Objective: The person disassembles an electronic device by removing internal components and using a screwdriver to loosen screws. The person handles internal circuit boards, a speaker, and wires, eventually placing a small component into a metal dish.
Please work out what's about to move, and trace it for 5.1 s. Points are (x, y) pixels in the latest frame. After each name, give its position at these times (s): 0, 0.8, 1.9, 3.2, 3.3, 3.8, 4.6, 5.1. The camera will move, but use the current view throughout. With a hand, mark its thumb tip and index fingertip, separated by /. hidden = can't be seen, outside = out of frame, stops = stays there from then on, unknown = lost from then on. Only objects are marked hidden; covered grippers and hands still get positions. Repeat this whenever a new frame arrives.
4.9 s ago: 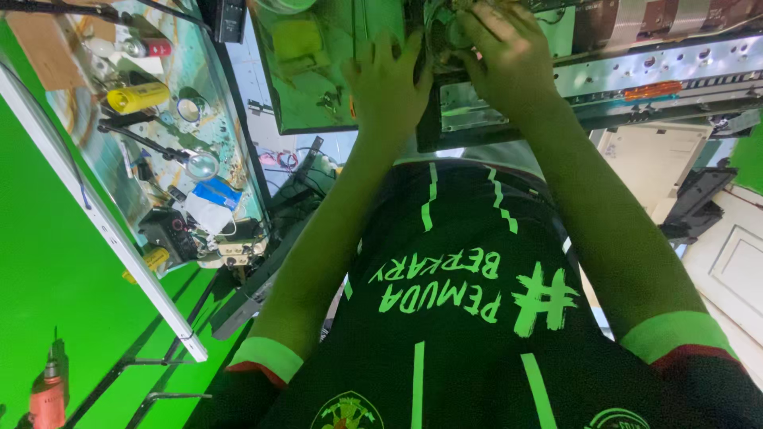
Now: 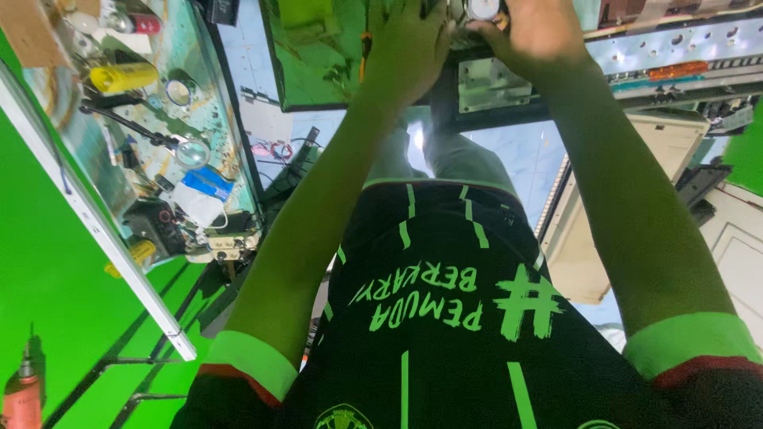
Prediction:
small speaker with metal frame: (479, 7) outside stops
right hand: (481, 29)/outside (467, 42)/outside (477, 56)/(483, 11) (470, 65)/(488, 8) (468, 65)/(484, 7) (459, 42)/(463, 4) (470, 38)/outside (479, 32)/outside

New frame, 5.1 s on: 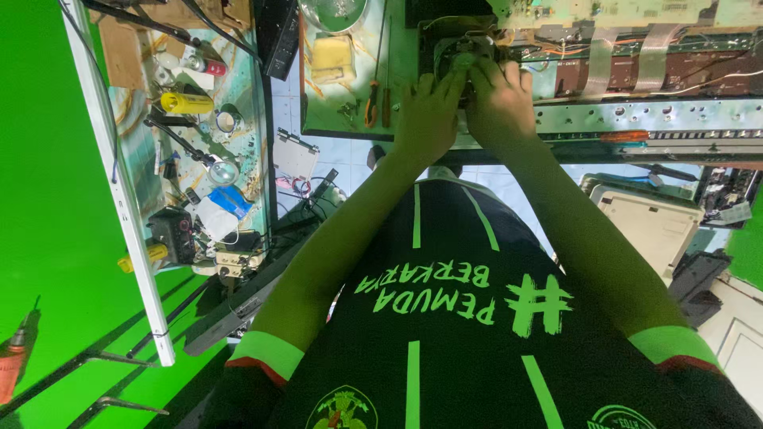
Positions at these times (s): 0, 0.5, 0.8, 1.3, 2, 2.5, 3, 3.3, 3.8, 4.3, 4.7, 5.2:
small speaker with metal frame: (464, 63) (444, 61) (444, 61) (444, 61) (444, 61) (444, 61) hidden hidden hidden hidden hidden hidden
round metal dish: (333, 10) (333, 10) (333, 10) (333, 10) (333, 10) (342, 21) (349, 36) (349, 33) (358, 57) (363, 69) (366, 70) (375, 86)
left hand: (451, 116)/(457, 66) (456, 114)/(454, 103) (439, 118)/(436, 111) (359, 92)/(359, 84) (314, 51)/(317, 24) (322, 20)/outside (324, 15)/(345, 7) outside/(330, 4) (314, 32)/(333, 25) (312, 41)/(334, 32) outside outside
right hand: (474, 99)/(471, 72) (474, 104)/(476, 102) (463, 113)/(474, 120) (405, 93)/(412, 95) (373, 86)/(376, 72) (362, 64)/(374, 66) (371, 73)/(379, 72) (366, 75)/(380, 72) (358, 93)/(379, 94) (361, 98)/(382, 95) (353, 93)/(373, 86) (344, 20)/(356, 16)

